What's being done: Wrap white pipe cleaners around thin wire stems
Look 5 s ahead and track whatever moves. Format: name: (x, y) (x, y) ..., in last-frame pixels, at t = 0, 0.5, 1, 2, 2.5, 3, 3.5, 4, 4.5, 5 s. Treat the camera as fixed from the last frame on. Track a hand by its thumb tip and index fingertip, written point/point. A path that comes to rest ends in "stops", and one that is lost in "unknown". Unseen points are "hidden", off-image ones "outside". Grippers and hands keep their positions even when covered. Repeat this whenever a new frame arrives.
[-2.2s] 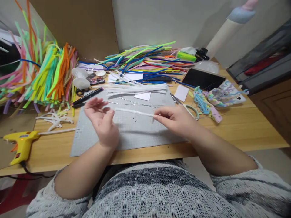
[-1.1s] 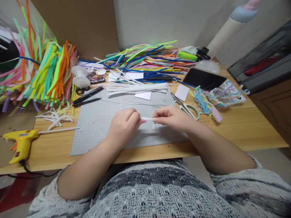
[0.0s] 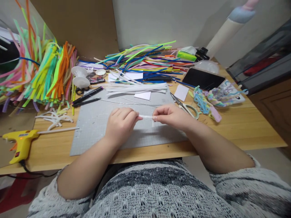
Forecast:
wire stem wrapped in white pipe cleaner: (145, 117) (144, 123) (136, 107) (121, 106) (123, 107) (122, 106) (119, 105) (120, 104) (123, 102) (124, 103)
left hand: (140, 117)/(137, 117) (147, 125)/(146, 123) (141, 120)/(141, 112) (135, 108)/(134, 111) (138, 110)/(137, 112) (136, 109)/(135, 111) (134, 108)/(134, 110) (138, 112)/(136, 109) (139, 114)/(138, 111) (140, 114)/(140, 114)
right hand: (152, 119)/(155, 123) (147, 123)/(150, 127) (153, 115)/(154, 119) (137, 111)/(134, 113) (140, 112)/(139, 113) (139, 111)/(139, 112) (141, 113)/(135, 110) (142, 114)/(135, 111) (140, 115)/(139, 116) (140, 116)/(140, 117)

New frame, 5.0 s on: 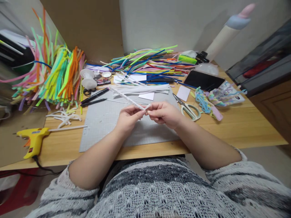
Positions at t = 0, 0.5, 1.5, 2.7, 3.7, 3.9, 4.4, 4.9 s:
wire stem wrapped in white pipe cleaner: (132, 101) (128, 106) (128, 105) (128, 105) (108, 81) (79, 47) (109, 66) (126, 65)
left hand: (146, 111)/(146, 111) (144, 107)/(144, 106) (146, 109)/(143, 108) (146, 110)/(145, 108) (135, 93)/(132, 91) (126, 70)/(123, 75) (126, 83)/(124, 84) (132, 81)/(134, 88)
right hand: (147, 113)/(147, 114) (149, 109)/(145, 110) (148, 110)/(146, 112) (148, 112)/(145, 113) (137, 92)/(138, 99) (126, 78)/(131, 85) (131, 98)/(130, 98) (131, 97)/(132, 96)

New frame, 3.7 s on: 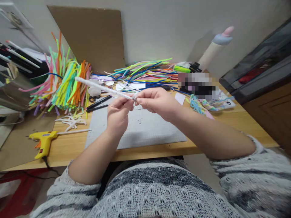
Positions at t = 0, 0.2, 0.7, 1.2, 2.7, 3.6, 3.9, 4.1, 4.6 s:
wire stem wrapped in white pipe cleaner: (114, 92) (96, 70) (114, 79) (127, 77) (120, 98) (130, 105) (134, 104) (135, 105) (137, 104)
white pipe cleaner: hidden hidden hidden hidden (130, 79) (159, 109) (134, 115) stops
left hand: (135, 101)/(132, 99) (128, 85)/(125, 87) (127, 92)/(126, 93) (133, 90)/(134, 96) (122, 107)/(122, 112) (133, 114)/(130, 118) (133, 114)/(132, 118) (134, 114)/(135, 119) (134, 116)/(135, 121)
right hand: (136, 100)/(137, 105) (128, 89)/(132, 94) (132, 104)/(131, 104) (132, 103)/(132, 103) (136, 82)/(136, 85) (135, 117)/(136, 119) (137, 114)/(137, 116) stops

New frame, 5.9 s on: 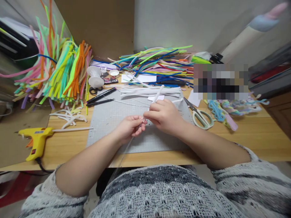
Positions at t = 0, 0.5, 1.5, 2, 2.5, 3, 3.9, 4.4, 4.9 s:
wire stem wrapped in white pipe cleaner: (156, 99) (150, 102) (159, 105) (150, 98) (177, 129) (146, 94) (155, 122) (161, 106) (150, 101)
white pipe cleaner: (146, 121) (144, 114) (143, 117) (144, 119) (148, 127) (143, 114) (178, 81) (144, 120) (166, 145)
left hand: (145, 118)/(146, 123) (145, 117)/(144, 122) (144, 127)/(145, 130) (142, 116)/(139, 120) (152, 140)/(150, 143) (142, 115)/(138, 120) (147, 130)/(145, 135) (146, 127)/(143, 127) (139, 118)/(139, 120)
right hand: (147, 116)/(146, 117) (148, 113)/(147, 113) (145, 114)/(145, 117) (154, 121)/(155, 124) (148, 125)/(146, 126) (146, 115)/(144, 118) (144, 119)/(151, 119) (146, 125)/(145, 126) (140, 115)/(142, 117)

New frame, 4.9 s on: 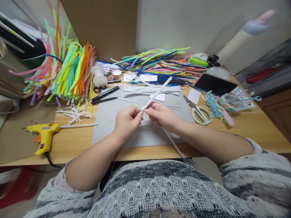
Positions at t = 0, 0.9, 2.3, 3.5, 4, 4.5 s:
wire stem wrapped in white pipe cleaner: (153, 97) (151, 95) (185, 90) (154, 98) (182, 87) (168, 115)
white pipe cleaner: (169, 137) (163, 134) hidden (147, 109) (149, 113) (151, 117)
left hand: (143, 113)/(143, 116) (145, 109)/(142, 113) (148, 120)/(145, 126) (146, 112)/(142, 114) (147, 120)/(148, 123) (151, 126)/(151, 128)
right hand: (144, 110)/(146, 112) (144, 108)/(145, 109) (150, 114)/(151, 118) (151, 113)/(150, 115) (151, 114)/(153, 118) (153, 115)/(151, 115)

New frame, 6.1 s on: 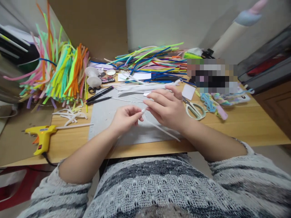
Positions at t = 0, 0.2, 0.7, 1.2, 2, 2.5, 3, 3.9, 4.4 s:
wire stem wrapped in white pipe cleaner: (145, 109) (149, 113) (158, 101) (161, 85) (155, 98) (151, 114) (165, 103) (157, 108) (154, 108)
white pipe cleaner: (160, 128) (165, 131) (175, 126) (166, 105) (155, 137) (146, 137) (139, 131) (125, 117) (127, 116)
left hand: (144, 113)/(143, 113) (148, 115)/(148, 118) (159, 104)/(158, 108) (159, 87)/(157, 86) (147, 89)/(153, 84) (148, 118)/(152, 117) (157, 104)/(155, 108) (153, 111)/(154, 111) (155, 113)/(153, 116)
right hand: (149, 109)/(146, 106) (153, 110)/(151, 112) (160, 105)/(162, 107) (163, 89)/(163, 94) (156, 102)/(156, 105) (151, 114)/(152, 117) (153, 114)/(152, 118) (160, 109)/(158, 113) (156, 109)/(152, 109)

